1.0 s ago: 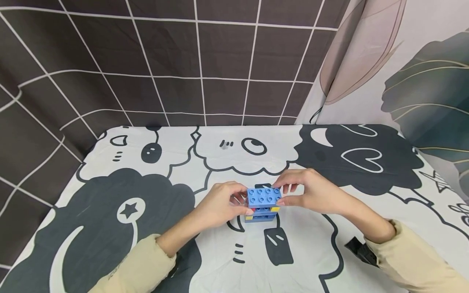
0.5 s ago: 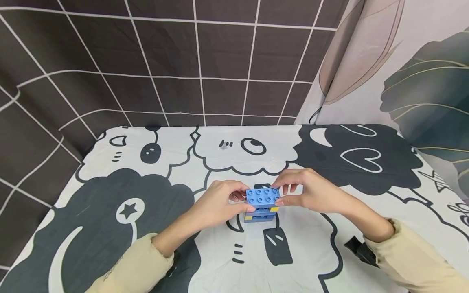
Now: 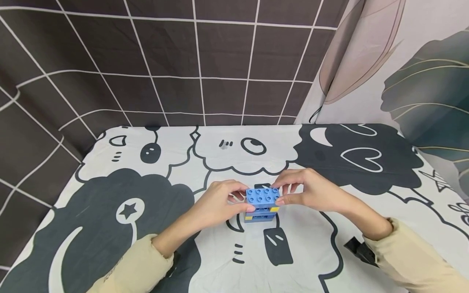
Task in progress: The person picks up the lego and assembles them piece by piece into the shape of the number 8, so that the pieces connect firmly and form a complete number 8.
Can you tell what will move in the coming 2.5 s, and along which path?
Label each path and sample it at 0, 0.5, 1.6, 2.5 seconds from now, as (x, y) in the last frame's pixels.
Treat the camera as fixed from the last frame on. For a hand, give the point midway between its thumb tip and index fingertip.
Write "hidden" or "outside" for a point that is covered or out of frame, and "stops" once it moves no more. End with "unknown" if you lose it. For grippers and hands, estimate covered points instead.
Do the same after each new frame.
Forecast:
blue lego figure-8 assembly: (262, 203) (261, 203) (261, 204) (258, 191)
left hand: (256, 200) (256, 201) (255, 203) (245, 173)
right hand: (278, 199) (278, 199) (276, 200) (277, 175)

